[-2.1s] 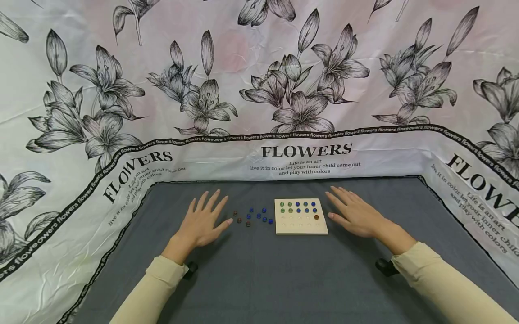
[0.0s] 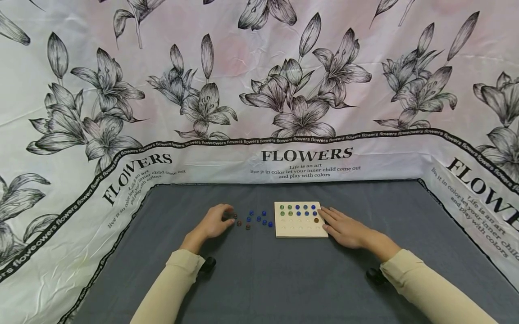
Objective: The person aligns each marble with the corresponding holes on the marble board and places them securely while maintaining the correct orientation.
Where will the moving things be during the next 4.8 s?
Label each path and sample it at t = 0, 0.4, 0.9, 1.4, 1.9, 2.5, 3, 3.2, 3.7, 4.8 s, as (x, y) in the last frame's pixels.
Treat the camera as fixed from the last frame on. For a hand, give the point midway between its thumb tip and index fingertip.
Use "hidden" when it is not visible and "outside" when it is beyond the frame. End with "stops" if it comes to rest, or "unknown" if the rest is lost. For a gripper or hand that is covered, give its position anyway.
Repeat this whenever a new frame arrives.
amber glass marble: (235, 216) (235, 216) (235, 217) (234, 214) (248, 207) (264, 207) (280, 213) (287, 215) (301, 223) (317, 227)
left hand: (238, 214) (240, 215) (241, 217) (240, 214) (255, 207) (270, 207) (284, 212) (291, 215) (306, 223) (322, 227)

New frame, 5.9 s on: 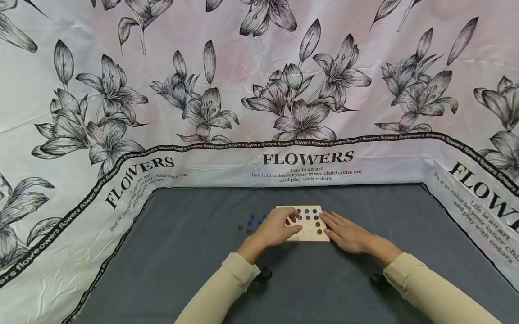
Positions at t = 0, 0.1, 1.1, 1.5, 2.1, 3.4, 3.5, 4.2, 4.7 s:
left hand: (305, 221) (301, 221) (267, 221) (253, 220) (246, 225) (245, 229) (245, 229) (244, 227) (248, 225)

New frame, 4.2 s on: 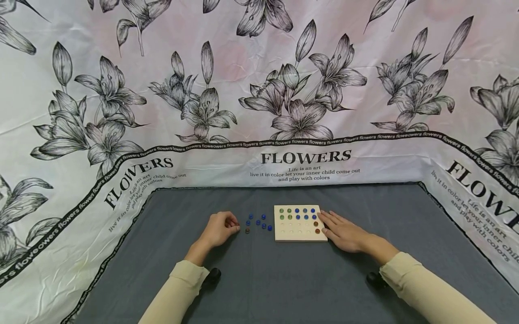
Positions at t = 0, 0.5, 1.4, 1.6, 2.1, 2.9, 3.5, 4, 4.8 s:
amber glass marble: (238, 225) (243, 222) (256, 223) (260, 223) (268, 223) (278, 226) (291, 225) (304, 224) (307, 223)
left hand: (243, 225) (247, 223) (261, 222) (266, 223) (273, 223) (284, 226) (297, 227) (308, 223) (310, 223)

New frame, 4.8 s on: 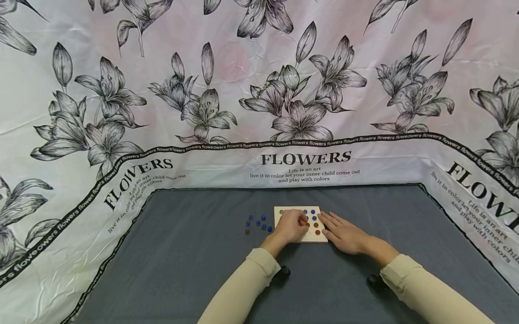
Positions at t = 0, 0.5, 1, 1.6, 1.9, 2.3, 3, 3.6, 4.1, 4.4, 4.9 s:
amber glass marble: (247, 232) (247, 232) (247, 232) (247, 232) (247, 232) (247, 232) (247, 232) (246, 231) (246, 228) (250, 226) (260, 225)
left hand: (310, 224) (310, 223) (292, 221) (257, 225) (253, 228) (253, 231) (253, 231) (252, 231) (252, 228) (255, 226) (265, 225)

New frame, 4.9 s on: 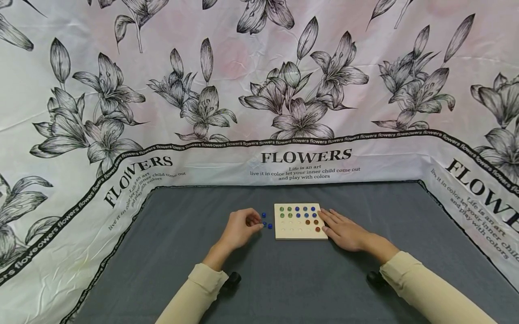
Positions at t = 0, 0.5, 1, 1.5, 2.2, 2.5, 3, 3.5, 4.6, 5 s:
amber glass marble: (261, 223) (271, 224) (279, 225) (288, 227) (304, 228) (306, 228) stops
left hand: (266, 222) (277, 224) (285, 226) (294, 227) (309, 228) (311, 226) (313, 228) (312, 228) (285, 216) (268, 206)

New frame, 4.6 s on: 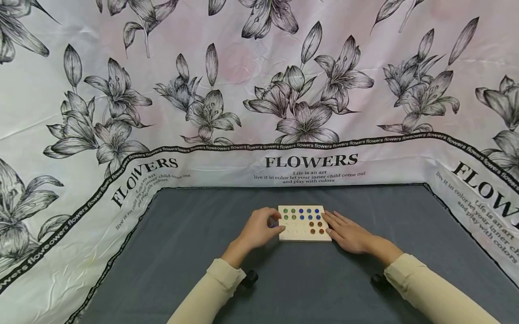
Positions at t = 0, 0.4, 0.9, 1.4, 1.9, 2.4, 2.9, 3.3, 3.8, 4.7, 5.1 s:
blue glass marble: (250, 226) (250, 226) (250, 226) (250, 226) (250, 226) (250, 223) (251, 222) (254, 217) (261, 218) (275, 222) (283, 225)
left hand: (287, 222) (269, 212) (255, 212) (253, 215) (256, 220) (257, 223) (257, 223) (259, 217) (266, 218) (281, 223) (289, 224)

